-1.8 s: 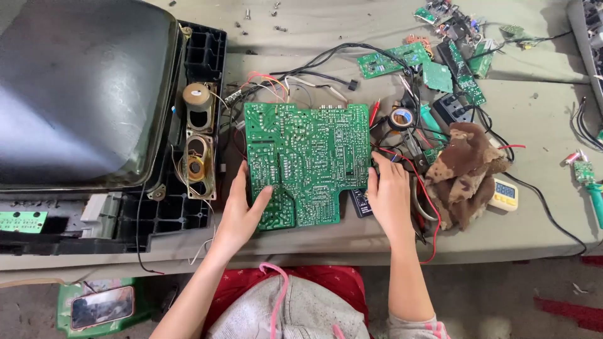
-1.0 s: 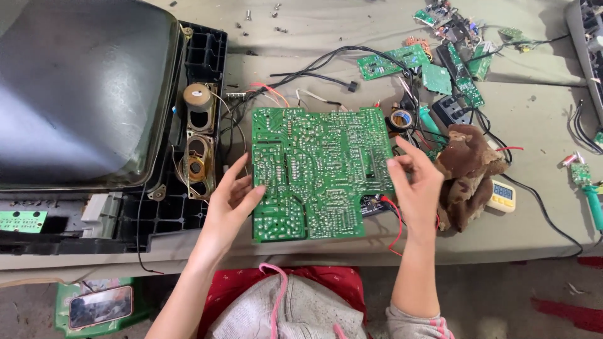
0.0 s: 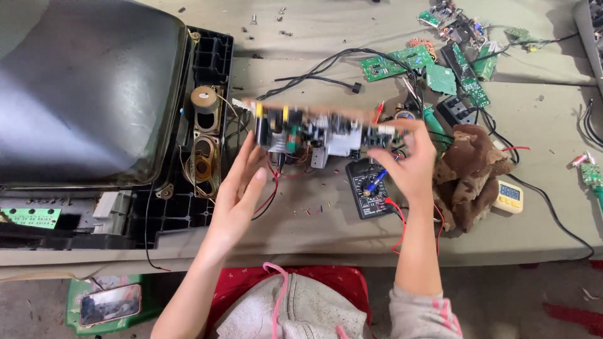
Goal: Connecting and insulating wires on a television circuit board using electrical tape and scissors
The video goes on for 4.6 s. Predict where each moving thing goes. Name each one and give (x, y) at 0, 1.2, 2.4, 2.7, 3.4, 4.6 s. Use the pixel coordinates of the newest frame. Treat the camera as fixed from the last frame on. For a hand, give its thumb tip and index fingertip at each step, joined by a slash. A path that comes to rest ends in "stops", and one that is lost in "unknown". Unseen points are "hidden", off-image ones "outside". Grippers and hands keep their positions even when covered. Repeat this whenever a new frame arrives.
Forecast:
television circuit board: (322, 132) (416, 65) (317, 167) (315, 165) (310, 171) (310, 171)
bunch of thin colored wires: hidden (321, 148) (287, 230) (285, 226) (281, 235) (315, 233)
left hand: (262, 175)/(252, 137) (325, 174)/(321, 149) (288, 253)/(281, 274) (280, 250)/(298, 251) (269, 238)/(289, 219) (197, 260)/(216, 238)
right hand: (367, 149)/(386, 128) (511, 128)/(490, 158) (373, 142)/(369, 137) (364, 155)/(362, 145) (280, 282)/(280, 279) (348, 251)/(350, 249)

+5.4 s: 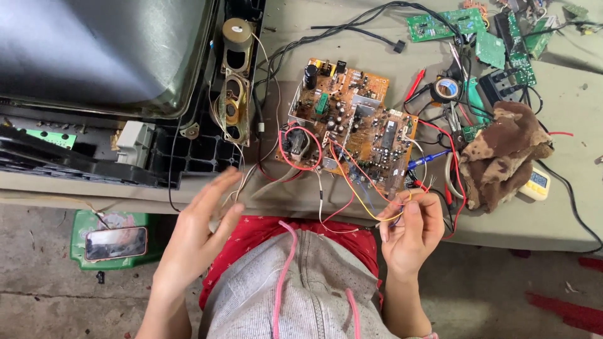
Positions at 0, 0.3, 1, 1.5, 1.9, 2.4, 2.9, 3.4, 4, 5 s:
bunch of thin colored wires: (358, 188) (359, 188) (342, 196) (306, 179) (313, 191) (333, 201) (331, 203) (331, 202) (336, 197) (337, 201)
left hand: (241, 208)/(241, 175) (264, 210)/(281, 194) (325, 209)/(329, 203) (287, 208)/(298, 200) (253, 228)/(270, 233) (310, 263)/(321, 256) (312, 255)/(318, 251) (309, 247)/(316, 243) (283, 218)/(292, 215) (305, 234)/(307, 218)
right hand: (412, 203)/(406, 208) (411, 205)/(404, 212) (396, 211)/(389, 217) (311, 211)/(308, 207) (324, 226)/(317, 212) (356, 241)/(347, 238) (324, 246)/(324, 246) (319, 257)/(309, 242) (340, 238)/(328, 223) (328, 247)/(316, 226)

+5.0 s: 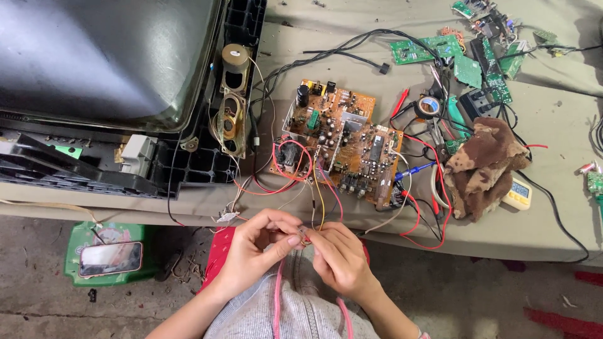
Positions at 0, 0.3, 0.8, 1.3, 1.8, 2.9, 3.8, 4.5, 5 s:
left hand: (296, 240)/(297, 224) (296, 243)/(305, 230) (297, 245)/(302, 235) (299, 244)/(299, 242) (306, 248)/(307, 241) (307, 244)/(301, 245) (296, 254)/(313, 248) (296, 255)/(314, 248) (306, 237)/(301, 242)
right hand: (318, 251)/(306, 232) (317, 253)/(306, 234) (315, 250)/(305, 232) (318, 245)/(305, 229) (315, 247)/(315, 243) (319, 247)/(319, 239) (322, 241)/(317, 242) (315, 251)/(316, 255) (317, 238)/(317, 234)

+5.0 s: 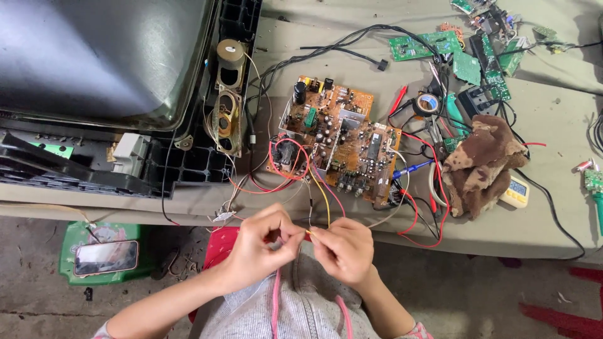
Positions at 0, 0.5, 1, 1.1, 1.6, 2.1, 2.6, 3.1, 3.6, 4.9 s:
left hand: (301, 235)/(297, 240) (305, 238)/(301, 231) (290, 231)/(301, 226) (289, 233)/(300, 228) (303, 232)/(299, 227) (297, 231)/(299, 221) (307, 237)/(309, 224) (300, 228)/(294, 236) (297, 229)/(304, 220) (304, 233)/(304, 226)

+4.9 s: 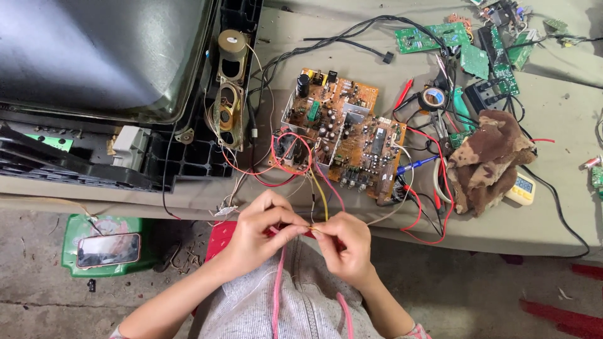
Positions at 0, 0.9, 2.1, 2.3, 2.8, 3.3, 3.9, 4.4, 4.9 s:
bunch of thin colored wires: (326, 198) (318, 199) (315, 200) (318, 198) (328, 197) (312, 196) (326, 195) (315, 195) (323, 193)
left hand: (305, 230)/(305, 222) (300, 222)/(302, 211) (296, 238)/(298, 233) (292, 229)/(304, 226) (298, 220)/(296, 226) (307, 227)/(308, 225) (302, 226)/(304, 222) (305, 228)/(305, 219) (298, 225)/(303, 215)
right hand: (317, 230)/(316, 232) (320, 229)/(323, 230) (312, 234)/(308, 235) (313, 231)/(317, 235) (311, 223)/(309, 229) (316, 229)/(317, 225) (311, 229)/(316, 227) (318, 228)/(314, 219) (321, 227)/(327, 217)

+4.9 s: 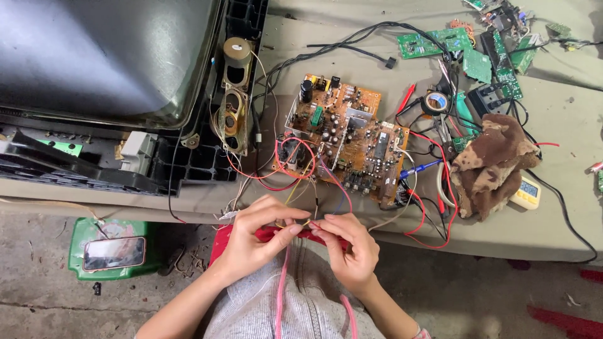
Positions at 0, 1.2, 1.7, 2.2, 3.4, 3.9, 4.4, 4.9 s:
bunch of thin colored wires: (325, 196) (327, 198) (326, 198) (321, 198) (330, 198) (326, 199) (324, 190) (343, 188)
left hand: (301, 227)/(306, 217) (296, 233)/(299, 235) (300, 234)/(299, 233) (307, 228)/(308, 218) (301, 232)/(312, 217) (301, 227)/(304, 226) (307, 225)/(308, 225) (329, 229)/(323, 224)
right hand: (324, 229)/(329, 219) (316, 233)/(311, 232) (315, 233)/(312, 232) (323, 224)/(317, 229) (328, 224)/(322, 226) (322, 229)/(318, 231) (325, 227)/(322, 229) (353, 223)/(343, 226)

